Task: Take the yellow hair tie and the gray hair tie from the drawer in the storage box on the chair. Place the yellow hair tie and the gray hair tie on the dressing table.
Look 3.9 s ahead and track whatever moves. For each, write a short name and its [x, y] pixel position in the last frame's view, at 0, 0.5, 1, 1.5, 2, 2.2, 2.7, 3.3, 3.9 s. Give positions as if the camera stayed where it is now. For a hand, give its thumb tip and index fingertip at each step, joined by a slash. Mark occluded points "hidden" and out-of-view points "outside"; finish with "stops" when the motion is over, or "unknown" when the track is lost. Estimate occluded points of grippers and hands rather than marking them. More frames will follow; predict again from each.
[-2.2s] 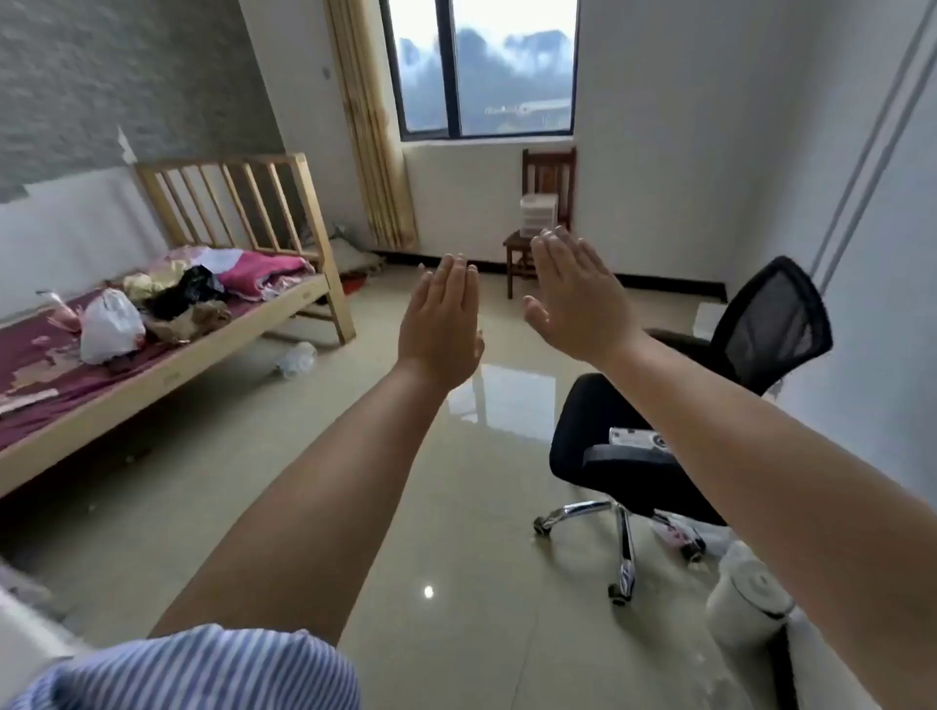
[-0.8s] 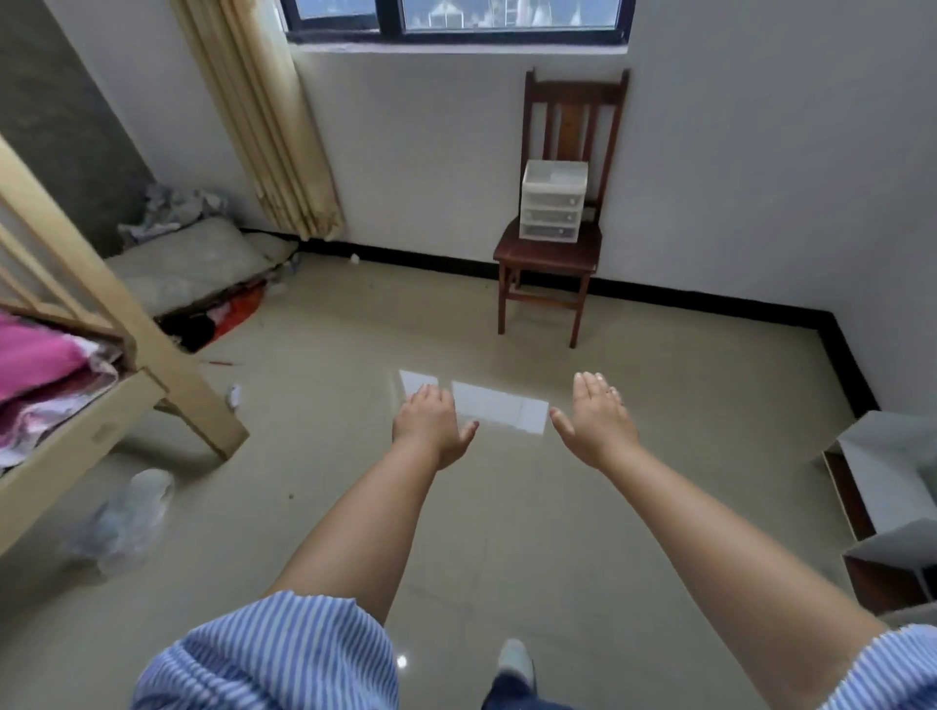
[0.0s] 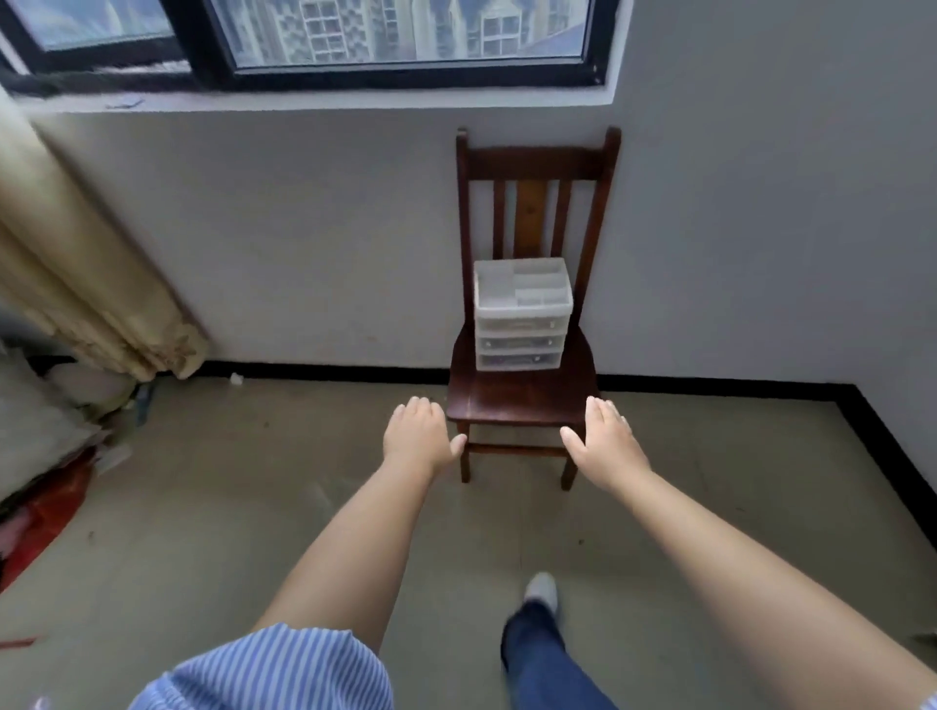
clear plastic storage box drawer: [518, 360] [518, 360] [516, 348] [530, 353] [525, 333] [525, 333] [517, 316] [493, 306] hidden
yellow hair tie: hidden hidden hidden hidden [498, 339] [510, 338] [465, 325] [384, 370] hidden
gray scrunchie hair tie: hidden hidden hidden [545, 331] [535, 340] [529, 357] [518, 336] [412, 335] outside
left hand: [460, 433]/[429, 419] [482, 312]/[469, 310] [483, 316]/[483, 305] [486, 346]/[497, 334] [499, 345]/[504, 340] [505, 332]/[505, 331] [457, 318]/[456, 315] [375, 367]/[375, 374] outside
right hand: [564, 429]/[590, 397] [533, 328]/[544, 330] [525, 325]/[526, 320] [530, 364]/[535, 367] [542, 344]/[541, 344] [536, 360]/[534, 359] [522, 338]/[521, 327] [413, 328]/[423, 339] outside

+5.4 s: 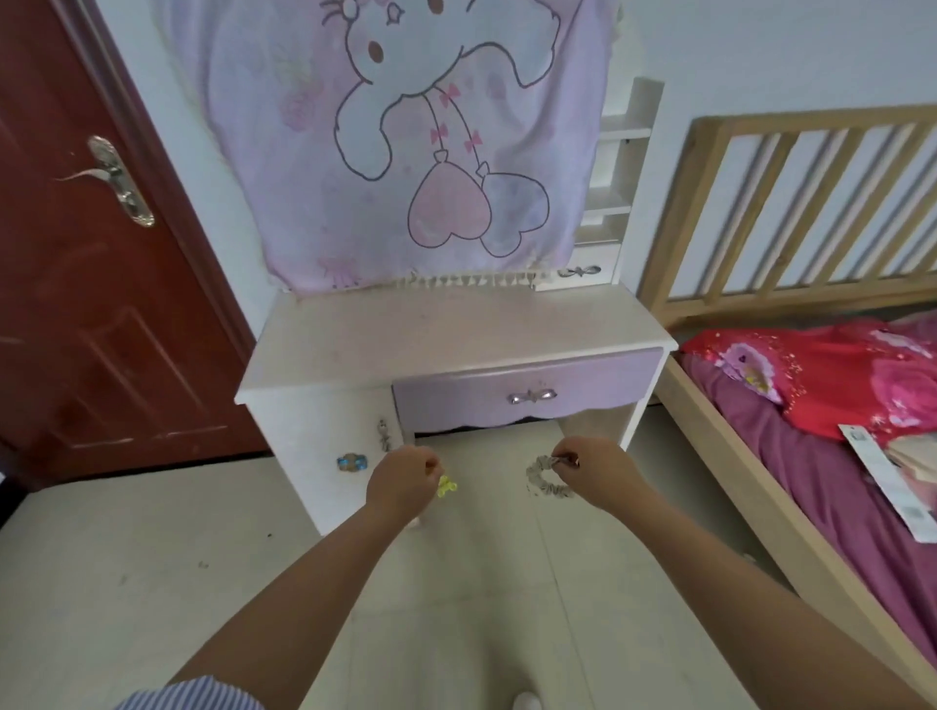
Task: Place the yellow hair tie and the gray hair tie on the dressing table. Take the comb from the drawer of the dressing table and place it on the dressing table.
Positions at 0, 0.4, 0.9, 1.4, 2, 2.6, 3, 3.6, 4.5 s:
yellow hair tie: [445, 485] [414, 363] [330, 309] [322, 328] stops
gray scrunchie hair tie: [549, 476] [471, 340] [365, 302] [369, 314] stops
lilac-fronted dressing table drawer: [527, 392] [527, 392] [527, 392] [527, 392] [527, 392] [542, 403] [551, 429] [547, 473] [547, 473]
left hand: [431, 462]/[431, 473] [399, 341]/[400, 348] [325, 302]/[324, 306] [333, 337]/[329, 328] [493, 375]/[478, 357] [495, 376]/[482, 357] [495, 432]/[494, 423] [511, 421]/[504, 431] [511, 424]/[509, 426]
right hand: [564, 460]/[558, 464] [480, 325]/[473, 330] [381, 297]/[366, 304] [390, 327]/[385, 315] [566, 413]/[557, 401] [537, 407]/[539, 407] [550, 445]/[551, 440] [569, 405]/[564, 403] [583, 421]/[583, 423]

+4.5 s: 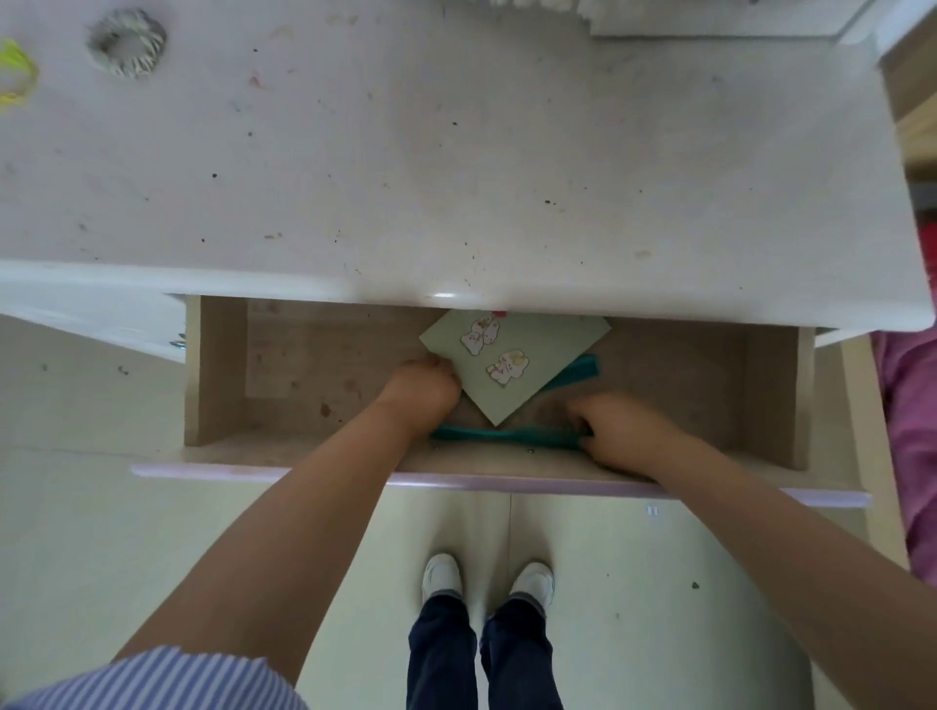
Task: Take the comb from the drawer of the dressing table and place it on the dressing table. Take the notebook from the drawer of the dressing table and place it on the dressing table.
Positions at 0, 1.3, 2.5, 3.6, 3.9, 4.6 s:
teal rat-tail comb: [564, 375] [160, 82] [223, 116] stops
teal wide-tooth comb: [520, 436] [324, 191] [337, 151] stops
light green notebook: [511, 351] [511, 351] [513, 364] [479, 402] [557, 278] [542, 171]
left hand: [442, 383]/[443, 376] [180, 261]/[168, 204] [444, 361]/[437, 340] [395, 348]/[395, 361] [430, 249]/[442, 276] [484, 472]/[464, 378]
right hand: [584, 431]/[579, 440] [315, 75]/[331, 74] [542, 387]/[545, 392] [555, 414]/[555, 403] [618, 134]/[632, 94] [561, 479]/[586, 360]

